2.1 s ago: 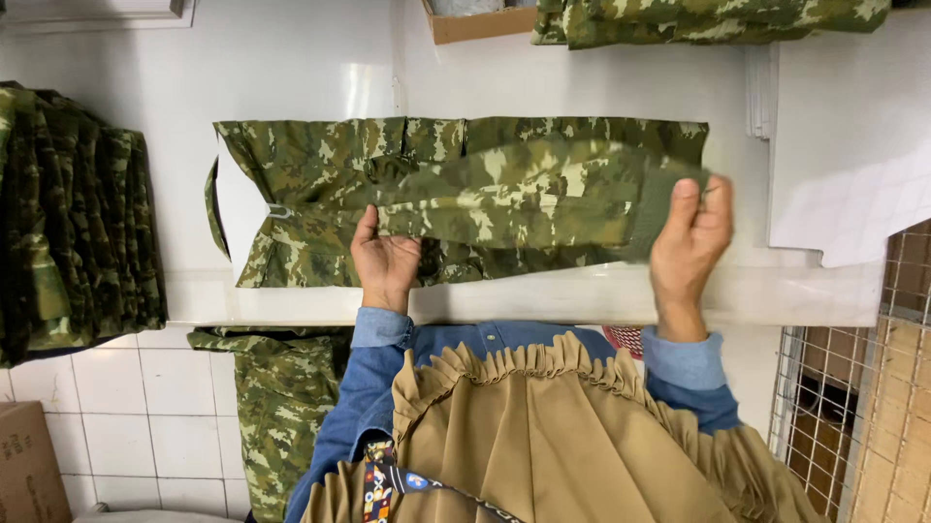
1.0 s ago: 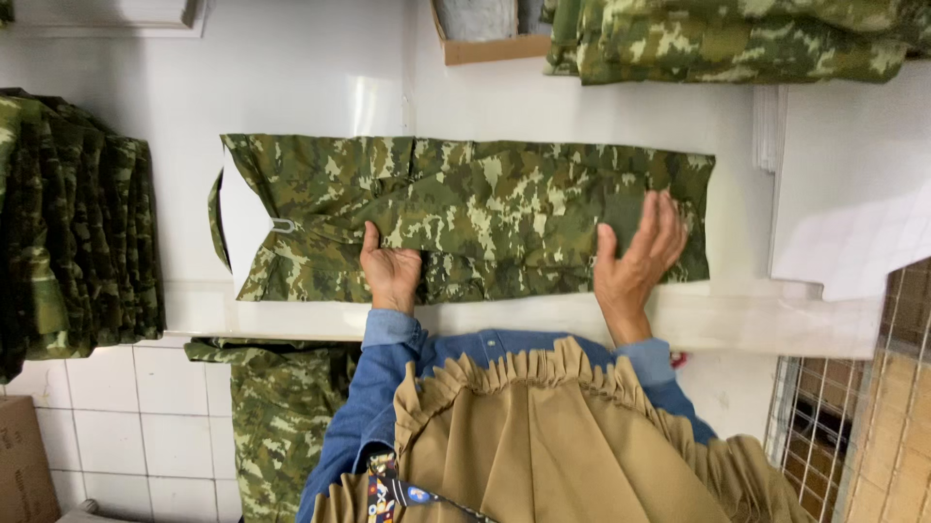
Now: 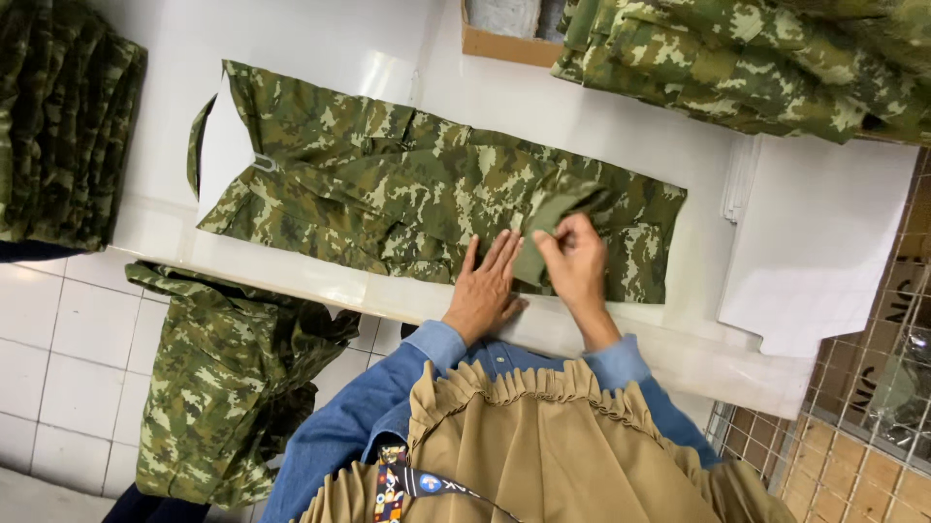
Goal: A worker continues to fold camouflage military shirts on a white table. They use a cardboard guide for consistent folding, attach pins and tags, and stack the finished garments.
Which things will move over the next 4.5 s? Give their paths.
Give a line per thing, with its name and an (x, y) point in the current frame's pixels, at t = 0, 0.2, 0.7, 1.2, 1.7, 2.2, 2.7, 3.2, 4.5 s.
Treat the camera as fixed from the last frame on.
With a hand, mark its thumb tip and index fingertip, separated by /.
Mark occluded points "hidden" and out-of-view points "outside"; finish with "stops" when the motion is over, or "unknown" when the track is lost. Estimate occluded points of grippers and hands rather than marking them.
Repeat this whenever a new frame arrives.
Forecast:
camouflage shirt with white cardboard insert: (436, 196) (440, 204) (441, 208) (436, 197) (323, 166) (279, 161) (335, 159) (347, 148) (414, 193)
left hand: (525, 309)/(522, 251) (517, 308)/(499, 273) (471, 243)/(455, 196) (458, 243)/(449, 196) (416, 230)/(422, 196) (393, 259)/(398, 232) (374, 273)/(345, 242) (337, 257)/(341, 261) (369, 190)/(333, 160)
right hand: (535, 239)/(551, 241) (482, 221)/(482, 195) (520, 215)/(534, 177) (635, 253)/(656, 253) (311, 148)/(314, 131) (229, 135)/(223, 114) (437, 128)/(455, 152) (466, 179)/(478, 196) (382, 171)/(379, 128)

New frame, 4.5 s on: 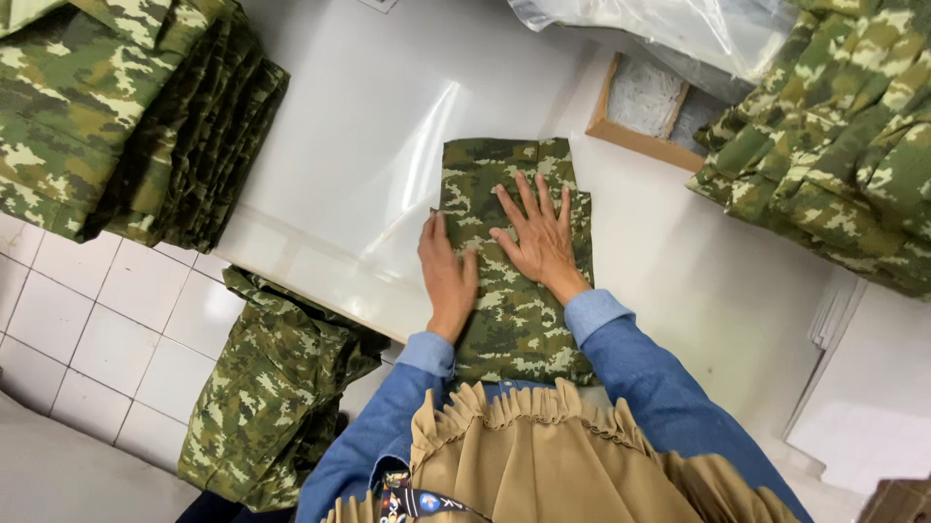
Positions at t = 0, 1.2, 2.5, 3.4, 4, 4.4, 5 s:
camouflage shirt with white cardboard insert: (516, 261) (527, 279) (530, 282) (528, 290) (529, 294) stops
left hand: (474, 251)/(447, 217) (500, 256)/(489, 224) (469, 223)/(454, 238) (456, 226)/(465, 218) (449, 221)/(449, 220) (468, 230)/(463, 212) (470, 241)/(468, 220)
right hand: (491, 236)/(496, 194) (490, 254)/(477, 201) (531, 234)/(547, 221) (477, 207)/(479, 209) (475, 212)/(478, 213) (474, 213)/(477, 216) (475, 229)/(480, 219)

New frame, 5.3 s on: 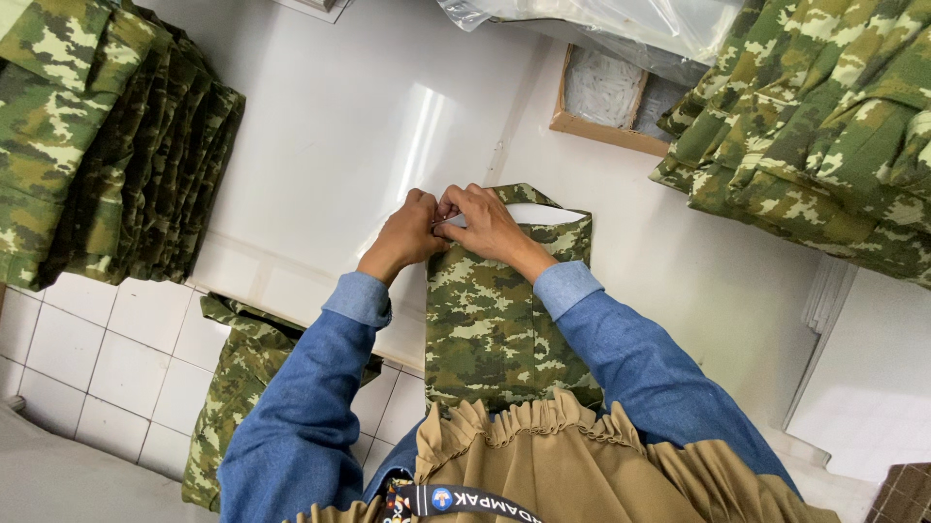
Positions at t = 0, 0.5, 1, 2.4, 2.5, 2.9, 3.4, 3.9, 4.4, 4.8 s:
camouflage shirt with white cardboard insert: (509, 302) (509, 302) (505, 304) (492, 313) (491, 311) (494, 307) (506, 304) (514, 305) (517, 317) (519, 319)
small clear plastic clip: hidden hidden hidden (429, 226) (430, 223) (428, 232) (428, 243) (427, 255) stops
left hand: (447, 256)/(438, 232) (439, 237)/(437, 244) (445, 244)/(437, 240) (436, 234)/(436, 239) (436, 234)/(436, 238) (434, 235)/(432, 240) (440, 231)/(431, 213) (558, 236)/(562, 216) (551, 245)/(543, 226) (553, 243)/(538, 229)
right hand: (441, 238)/(445, 221) (444, 256)/(454, 237) (444, 234)/(454, 231) (426, 216)/(431, 218) (426, 217)/(429, 217) (431, 227)/(432, 226) (560, 219)/(562, 212) (570, 234)/(573, 243) (563, 240)/(570, 245) (565, 222)/(578, 220)

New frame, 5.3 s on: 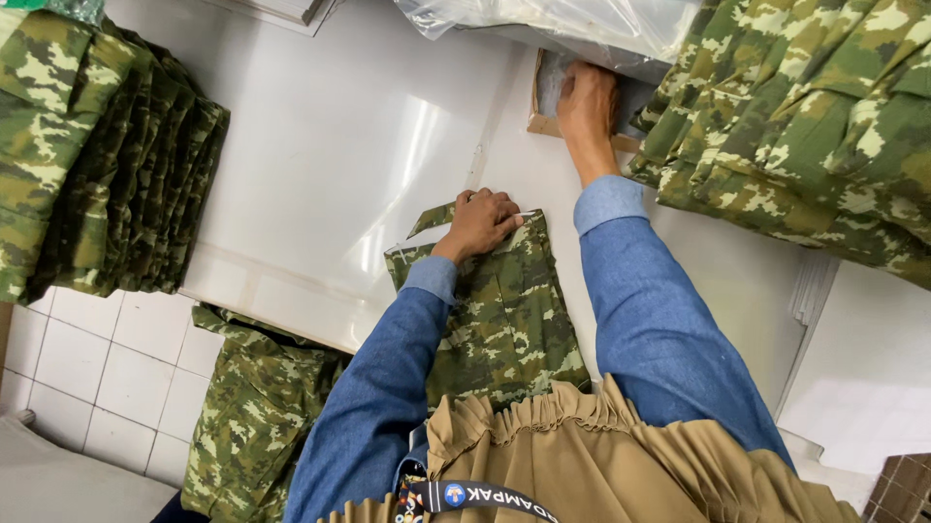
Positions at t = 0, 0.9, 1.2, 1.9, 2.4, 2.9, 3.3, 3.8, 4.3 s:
camouflage shirt with white cardboard insert: (492, 305) (493, 307) (492, 305) (494, 310) (482, 316) (427, 297) (413, 275) (414, 270) (422, 280)
small clear plastic clip: hidden (530, 206) (529, 206) (522, 217) (518, 222) hidden hidden hidden hidden
left hand: (525, 222)/(519, 225) (528, 222)/(520, 224) (528, 223)/(517, 228) (530, 222)/(516, 228) (431, 346)/(374, 338) (474, 417)/(488, 416) (330, 244)/(336, 242) (373, 230)/(385, 200) (420, 252)/(430, 232)
right hand: (572, 74)/(562, 79) (528, 204)/(522, 199) (528, 203)/(522, 199) (525, 217)/(522, 216) (568, 280)/(565, 263) (409, 399)/(394, 334) (433, 280)/(448, 267) (441, 262)/(449, 266) (450, 258)/(445, 264)

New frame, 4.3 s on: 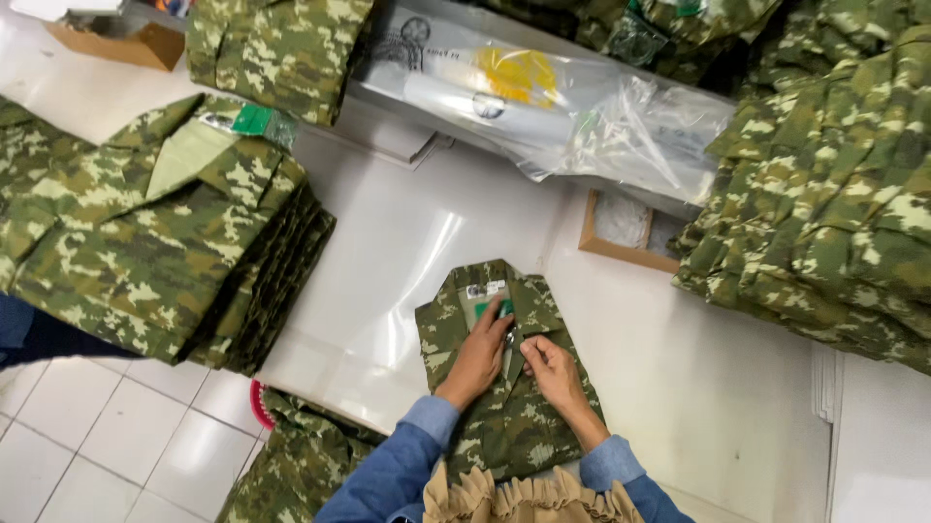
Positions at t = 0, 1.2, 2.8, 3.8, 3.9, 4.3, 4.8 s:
camouflage shirt with white cardboard insert: (505, 370) outside outside hidden hidden hidden hidden
camouflage shirt with green tag: hidden hidden hidden outside outside outside (603, 447)
left hand: (507, 344)/(514, 327) outside/(854, 171) outside outside outside outside (541, 385)/(540, 352)
right hand: (527, 352)/(520, 358) outside unknown

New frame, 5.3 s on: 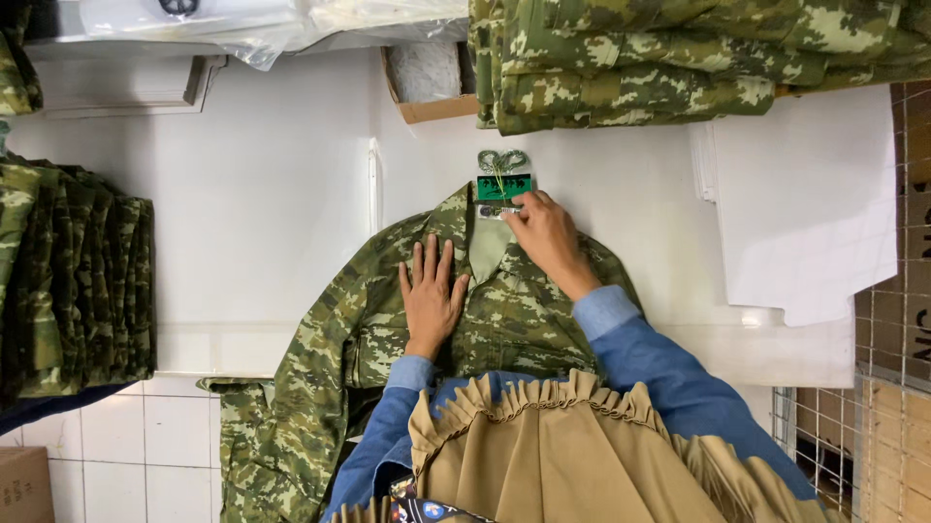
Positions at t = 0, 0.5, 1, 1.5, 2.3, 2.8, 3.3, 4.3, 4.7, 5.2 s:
camouflage shirt with green tag: (480, 308) (480, 308) (480, 308) (480, 308) (488, 313) (594, 332) (589, 465) (445, 295) (465, 287) (439, 272)
left hand: (467, 283)/(451, 251) (506, 224)/(502, 211) (497, 213)/(500, 216) (486, 219)/(487, 227) (395, 246)/(397, 256) (505, 107)/(504, 102) (407, 138)/(332, 167) (364, 287)/(347, 259) (410, 230)/(403, 201) (394, 194)/(388, 172)
right hand: (504, 225)/(509, 213) (508, 213)/(506, 215) (512, 210)/(511, 225) (550, 192)/(551, 227) (551, 252)/(575, 249) (919, 286)/outside outside (575, 256)/(608, 219) (617, 253)/(640, 221) (615, 168)/(631, 179)

